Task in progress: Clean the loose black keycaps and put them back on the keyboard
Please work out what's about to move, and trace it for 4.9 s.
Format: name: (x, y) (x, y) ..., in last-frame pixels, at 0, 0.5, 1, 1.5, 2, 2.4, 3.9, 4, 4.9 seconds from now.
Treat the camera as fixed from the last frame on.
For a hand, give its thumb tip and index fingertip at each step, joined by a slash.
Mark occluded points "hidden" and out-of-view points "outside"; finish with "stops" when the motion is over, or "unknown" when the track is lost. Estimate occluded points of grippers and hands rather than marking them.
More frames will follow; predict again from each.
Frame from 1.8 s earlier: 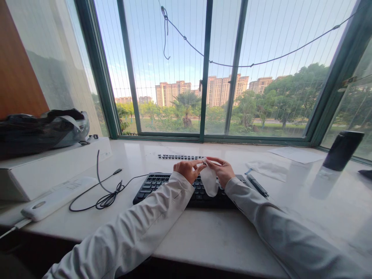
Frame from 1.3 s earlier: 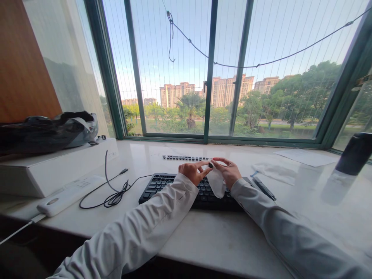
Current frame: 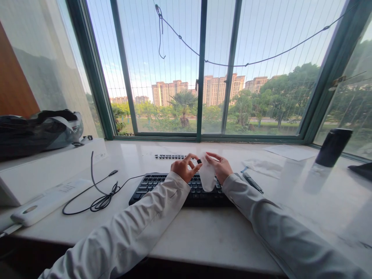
white cleaning wipe: (207, 175) (201, 181) (202, 182) (216, 175) (219, 182) (219, 184) hidden hidden hidden
black keycap: (199, 161) (199, 162) (198, 162) (198, 162) (200, 165) (203, 169) hidden hidden hidden
left hand: (202, 165)/(197, 160) (202, 169)/(198, 164) (202, 170)/(198, 165) (201, 166)/(197, 161) (200, 164)/(198, 165) (202, 169)/(201, 169) unknown
right hand: (205, 156)/(205, 153) (199, 166)/(196, 162) (198, 166)/(196, 166) (208, 162)/(205, 161) (202, 166)/(203, 170) (201, 168)/(203, 174) (202, 179)/(203, 178) (204, 178)/(203, 179) (206, 178)/(204, 179)

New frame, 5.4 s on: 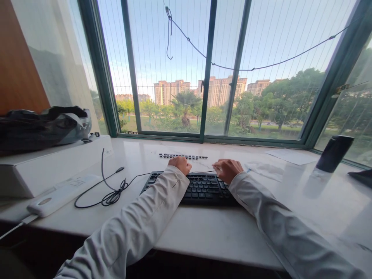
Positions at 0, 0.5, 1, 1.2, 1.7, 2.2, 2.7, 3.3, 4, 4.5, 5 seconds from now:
white cleaning wipe: hidden hidden hidden hidden (219, 187) (214, 176) (216, 169) (206, 165) (205, 172) (204, 173) (205, 164)
black keycap: hidden hidden hidden (196, 157) (201, 166) (201, 162) (204, 160) (204, 162) (204, 163) (204, 162) (204, 160)
left hand: (189, 165)/(185, 166) (189, 166)/(186, 166) (189, 164)/(187, 165) (191, 163)/(188, 164) (204, 170)/(202, 160) (206, 165)/(204, 161) (206, 160)/(203, 160) (206, 167)/(204, 156) (207, 167)/(207, 153) (207, 166)/(205, 161) (207, 164)/(204, 158)
right hand: (214, 167)/(212, 167) (198, 159)/(199, 157) (197, 159)/(198, 160) (197, 158)/(198, 157) (204, 166)/(203, 167) (215, 159)/(212, 158) (221, 153)/(220, 152) (207, 163)/(206, 160) (207, 164)/(202, 168) (206, 163)/(203, 169) (209, 161)/(205, 161)

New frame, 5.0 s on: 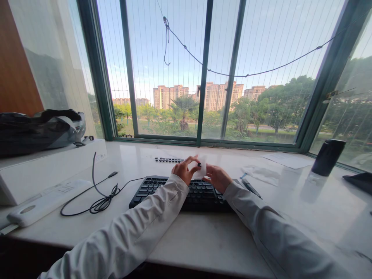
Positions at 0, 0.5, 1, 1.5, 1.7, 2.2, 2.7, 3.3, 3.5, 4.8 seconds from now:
white cleaning wipe: (200, 168) (201, 172) (202, 173) (201, 172) (202, 171) (200, 170) (201, 171) (207, 171) (209, 173) (214, 183)
right hand: (204, 165)/(200, 165) (203, 167)/(205, 171) (205, 163)/(202, 168) (203, 166)/(201, 166) (204, 165)/(203, 165) (203, 165)/(200, 166) (203, 165)/(203, 169) (207, 165)/(208, 168) (208, 169)/(205, 165) (202, 172)/(203, 167)

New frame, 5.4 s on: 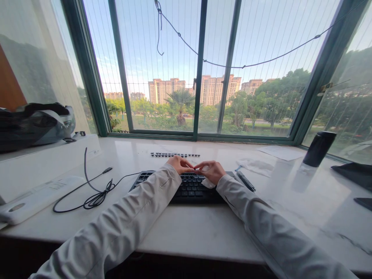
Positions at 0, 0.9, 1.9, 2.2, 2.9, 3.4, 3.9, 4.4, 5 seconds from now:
black keycap: (194, 169) (192, 175) (192, 176) (192, 176) hidden hidden hidden hidden hidden
left hand: (196, 171)/(194, 168) (192, 176)/(190, 174) (191, 177)/(191, 174) (192, 177)/(190, 174) (193, 178)/(191, 175) (192, 179)/(189, 175) (191, 173)/(188, 171) (184, 169)/(183, 169) (183, 168)/(182, 168)
right hand: (195, 172)/(195, 169) (192, 177)/(192, 175) (193, 177)/(193, 177) (193, 177)/(193, 176) (192, 175)/(193, 175) stops

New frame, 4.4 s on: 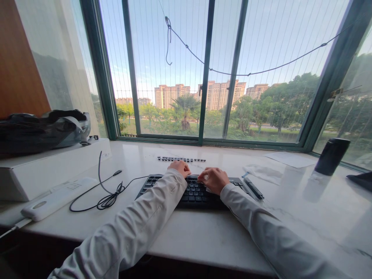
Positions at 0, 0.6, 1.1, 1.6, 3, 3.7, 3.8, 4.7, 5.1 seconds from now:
left hand: (191, 173)/(189, 173) (190, 172)/(188, 172) (187, 170)/(186, 171) (181, 168)/(181, 167) (183, 164)/(183, 165) (183, 164)/(183, 165) (184, 164)/(184, 163) (200, 167)/(200, 163) (199, 168)/(198, 164)
right hand: (200, 180)/(199, 180) (199, 177)/(200, 178) (199, 179)/(199, 179) (194, 166)/(197, 167) (191, 158)/(195, 158) (193, 160)/(197, 158) (192, 159)/(196, 159) (207, 166)/(207, 160) (204, 162)/(199, 163)

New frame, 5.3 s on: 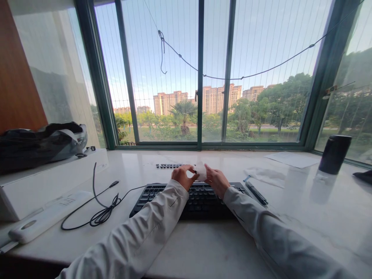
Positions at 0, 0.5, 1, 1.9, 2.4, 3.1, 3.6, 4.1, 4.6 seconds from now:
white cleaning wipe: (201, 171) (201, 178) (204, 173) (204, 177) (203, 172) (204, 175) (204, 177) (204, 179) (201, 177)
right hand: (202, 168)/(198, 170) (199, 175)/(197, 176) (204, 170)/(201, 171) (202, 172)/(200, 172) (203, 170)/(199, 170) (202, 170)/(197, 172) (201, 173)/(204, 174) (202, 175)/(201, 177) (200, 172)/(197, 175)

